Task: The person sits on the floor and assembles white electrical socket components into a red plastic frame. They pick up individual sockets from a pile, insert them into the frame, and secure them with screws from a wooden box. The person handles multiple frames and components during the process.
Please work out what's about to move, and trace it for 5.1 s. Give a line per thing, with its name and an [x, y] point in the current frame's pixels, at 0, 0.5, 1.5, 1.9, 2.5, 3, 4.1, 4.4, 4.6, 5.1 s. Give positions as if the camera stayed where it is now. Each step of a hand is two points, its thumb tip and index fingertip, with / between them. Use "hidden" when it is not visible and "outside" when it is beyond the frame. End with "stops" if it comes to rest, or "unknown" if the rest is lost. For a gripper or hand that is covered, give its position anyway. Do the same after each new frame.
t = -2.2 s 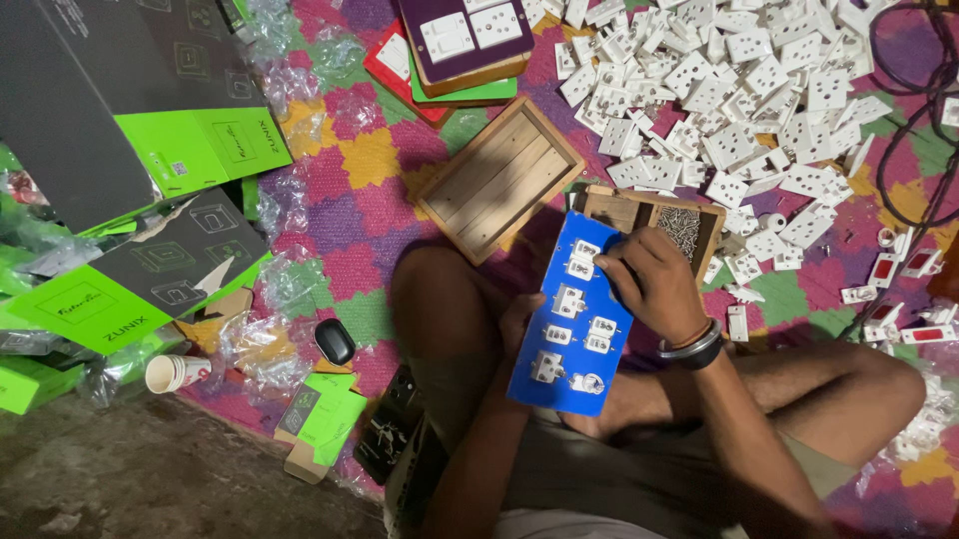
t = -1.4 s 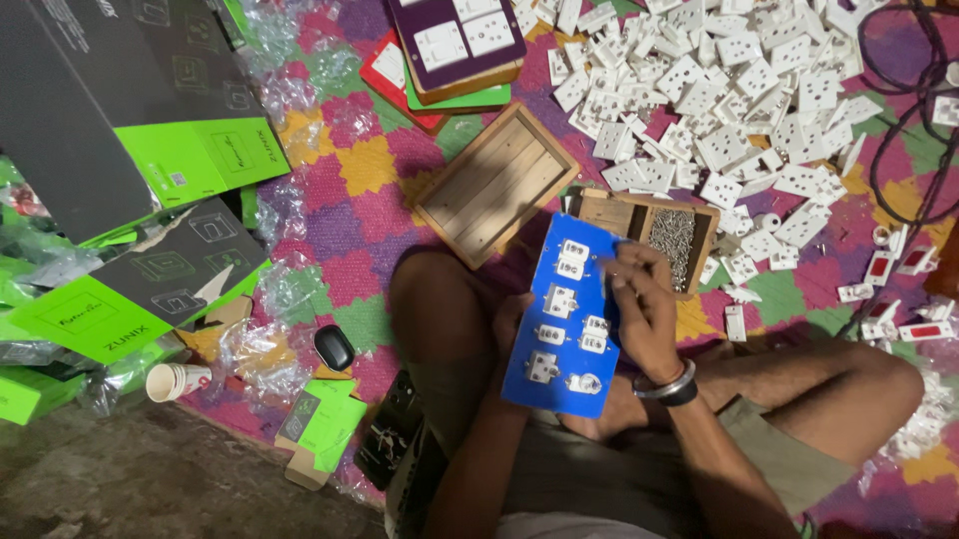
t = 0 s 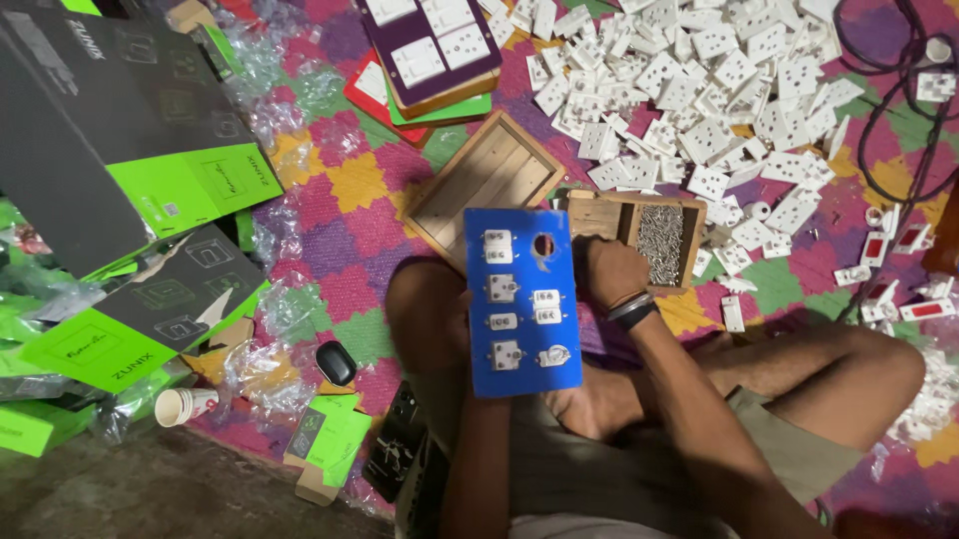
blue switchboard plate with white sockets: [521, 302] [532, 303] [548, 302] [548, 301] [548, 301] [509, 291] [548, 307] [547, 305] [548, 305] [554, 308]
left hand: [471, 294]/[493, 281] [484, 295]/[500, 285] [509, 296]/[549, 271] [508, 289]/[543, 280] [502, 293]/[539, 278] [463, 284]/[488, 267] [519, 297]/[557, 274] [523, 297]/[560, 271] [529, 291]/[565, 274] [533, 304]/[565, 282]
right hand: [593, 253]/[597, 257] [598, 258]/[596, 253] [565, 265]/[559, 264] [561, 271]/[562, 261] [574, 294]/[560, 290] [596, 255]/[599, 245] [563, 243]/[558, 238] [558, 242]/[554, 237] [557, 239]/[557, 236] [566, 232]/[580, 224]

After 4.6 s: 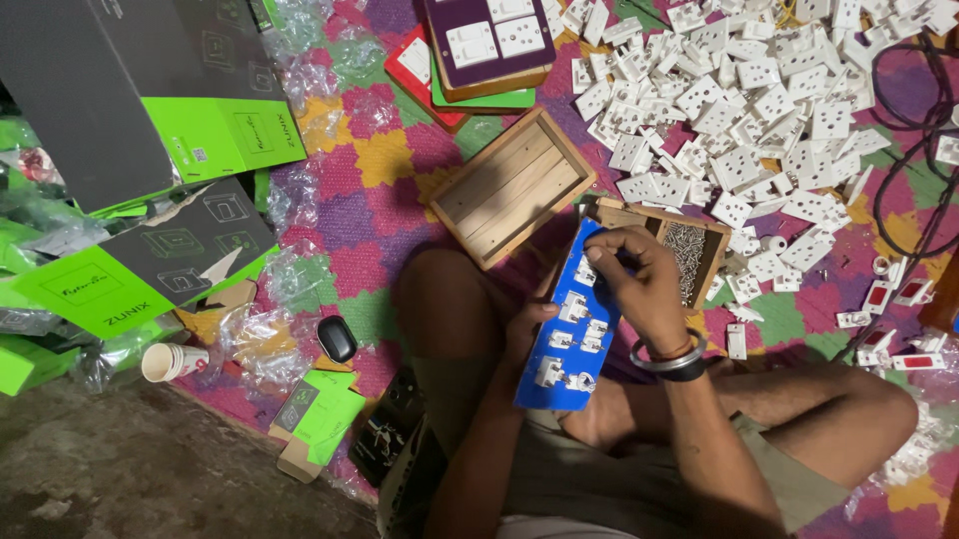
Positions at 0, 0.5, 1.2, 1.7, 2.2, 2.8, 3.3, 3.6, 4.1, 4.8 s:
left hand: [555, 301]/[590, 289] [556, 315]/[589, 296] [529, 297]/[560, 289] [532, 300]/[557, 301] [526, 297]/[561, 288] [536, 304]/[561, 253] [540, 306]/[565, 253] [534, 310]/[565, 255] [540, 316]/[564, 288] [556, 312]/[592, 312]
right hand: [592, 252]/[591, 249] [602, 246]/[618, 240] [643, 237]/[643, 235] [590, 267]/[603, 265] [628, 250]/[628, 240] [572, 274]/[568, 260] [569, 275]/[570, 265] [564, 277]/[569, 268] [570, 262]/[590, 257] [649, 259]/[642, 239]

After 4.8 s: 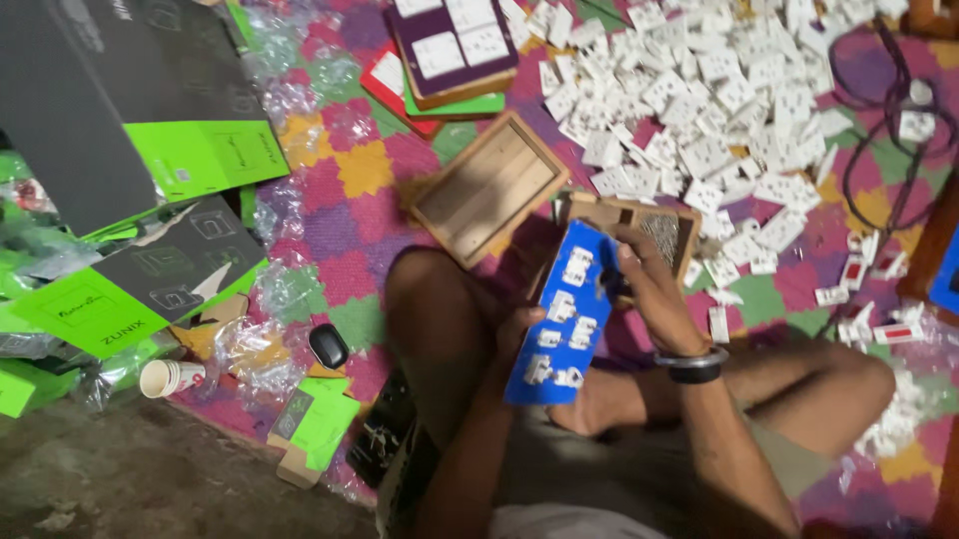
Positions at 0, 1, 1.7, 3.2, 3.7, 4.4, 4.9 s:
blue switchboard plate with white sockets: [565, 314] [513, 181] [529, 70] [480, 3] stops
shallow wooden switchboard box: [489, 189] [511, 195] [531, 101] [475, 24] stops
red switchboard plate with cutouts: hidden hidden hidden outside [763, 224] [622, 261] [518, 177]
wooden switchboard box with orange sides: hidden hidden hidden outside [752, 245] [621, 275] [514, 188]
left hand: [543, 306]/[580, 304] [541, 222]/[526, 133] [551, 140]/[541, 5] [587, 228]/[534, 164] [670, 312]/[714, 245] [598, 327]/[626, 223] [535, 224]/[510, 139]
right hand: [629, 247]/[622, 228] [704, 277]/[695, 275] [668, 289]/[675, 278] outside [772, 316]/[830, 226] [676, 334]/[706, 219] [707, 259]/[733, 224]

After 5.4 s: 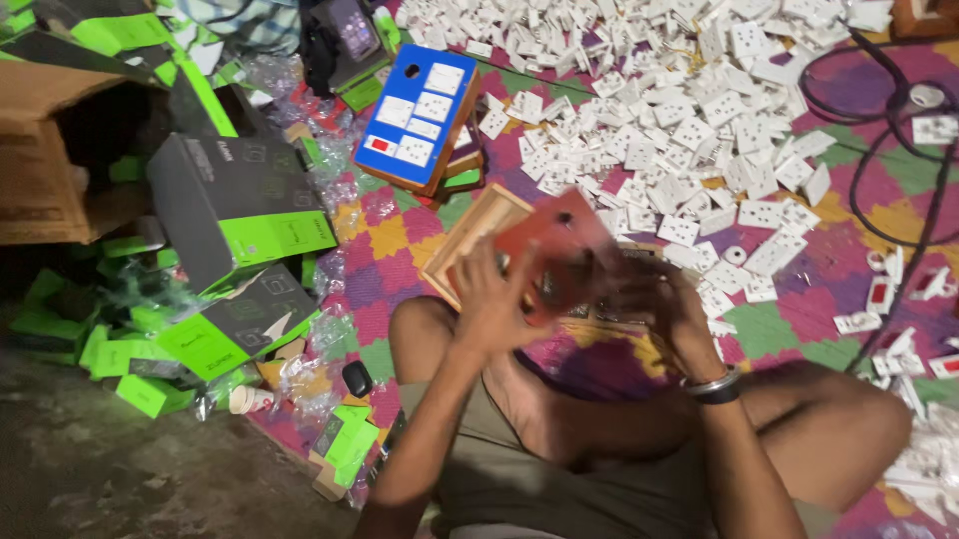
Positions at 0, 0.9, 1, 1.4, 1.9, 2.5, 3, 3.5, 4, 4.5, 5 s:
red switchboard plate with cutouts: [551, 260] [583, 316] [587, 316] [598, 309] [597, 307] [605, 316] [590, 308] [609, 311] [601, 316] [605, 317] [602, 303]
white indicator module with red lens: [856, 322] [819, 297] [816, 295] [800, 285] [555, 313] [561, 306] [568, 310] [559, 302] [547, 311] [556, 311] [546, 294]
left hand: [552, 331]/[528, 242] [507, 299]/[531, 278] [510, 302]/[531, 280] [518, 293]/[568, 296] [526, 304]/[549, 293] [540, 300]/[560, 293] [529, 296]/[565, 294] [545, 304]/[568, 311] [542, 303]/[567, 296] [544, 306]/[567, 313] [534, 300]/[544, 289]
right hand: [650, 282]/[640, 264] [803, 299]/[814, 301] [844, 306]/[862, 302] [786, 292]/[812, 273] [559, 321]/[559, 294] [566, 314]/[573, 292] [585, 308]/[584, 307] [575, 313]/[566, 320] [541, 320]/[554, 306] [543, 318]/[557, 305] [547, 321]/[546, 311]

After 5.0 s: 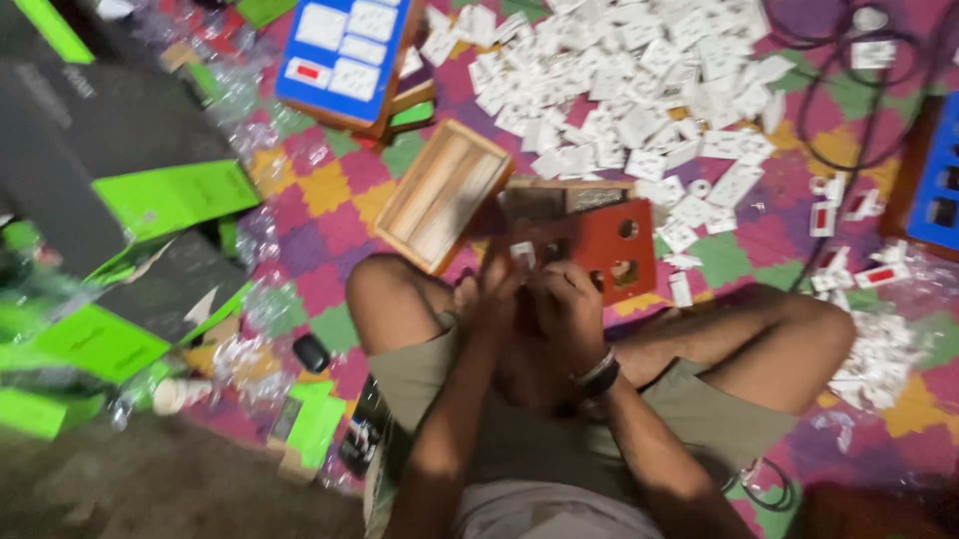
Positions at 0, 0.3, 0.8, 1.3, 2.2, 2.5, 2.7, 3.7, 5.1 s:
red switchboard plate with cutouts: [581, 260] [472, 195] [563, 224] [571, 212] [559, 204] [581, 207] [583, 220] [527, 197] [599, 248]
white indicator module with red lens: [523, 256] [413, 240] [495, 237] [509, 224] [503, 219] [521, 211] [521, 225] [473, 228] hidden
left hand: [511, 263]/[517, 249] [407, 239]/[433, 210] [489, 233]/[498, 211] [504, 225]/[510, 200] [496, 211]/[534, 213] [507, 217]/[522, 204] [518, 224]/[528, 205] [463, 222]/[488, 201] [542, 242]/[547, 220]
right hand: [540, 288]/[539, 278] [598, 241]/[604, 235] [608, 252]/[611, 238] [630, 238]/[632, 230] [644, 244]/[644, 243] [579, 253]/[574, 251] [547, 251]/[540, 246] [589, 236]/[593, 228] [551, 230]/[562, 236]

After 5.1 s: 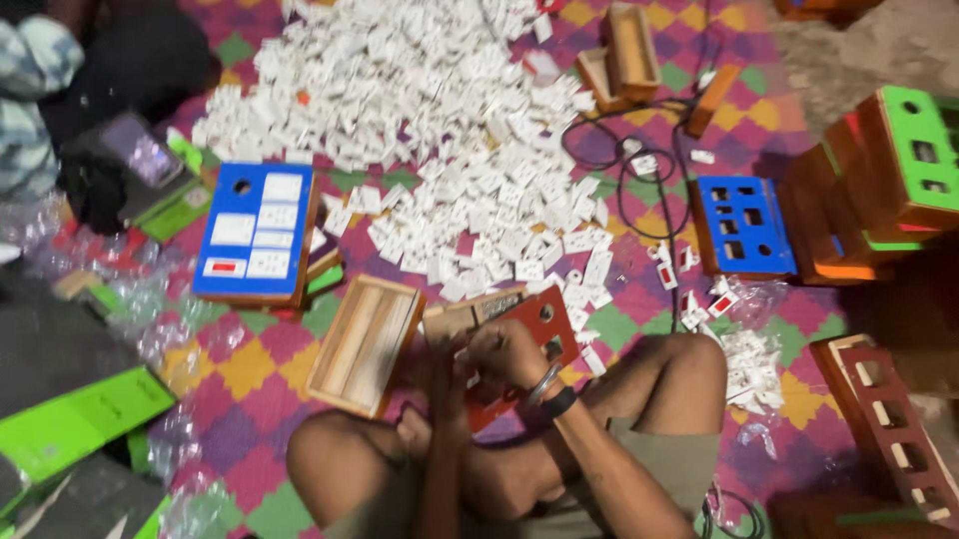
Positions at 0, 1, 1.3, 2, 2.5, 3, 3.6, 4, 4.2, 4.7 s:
red switchboard plate with cutouts: [509, 356] [513, 347] [491, 313] [506, 337] [463, 322] [366, 299] [366, 285] [388, 288] [414, 284] [424, 290]
white indicator module with red lens: hidden [466, 364] [436, 347] [463, 380] [440, 383] [368, 368] [371, 353] [386, 355] [406, 352] [414, 353]
left hand: [461, 368]/[458, 348] [468, 354]/[464, 327] [453, 350]/[461, 335] [444, 392]/[452, 369] [442, 394]/[427, 375] [385, 376]/[346, 347] [388, 365]/[352, 340] [400, 369]/[358, 341] [415, 368]/[385, 337] [426, 370]/[397, 337]
right hand: [465, 355]/[477, 357] [474, 351]/[483, 356] [516, 348]/[513, 346] [527, 330]/[523, 317] [463, 308]/[462, 314] [449, 381]/[449, 378] [488, 380]/[500, 388] [572, 423]/[591, 372] [626, 407]/[655, 379] [671, 419]/[738, 377]

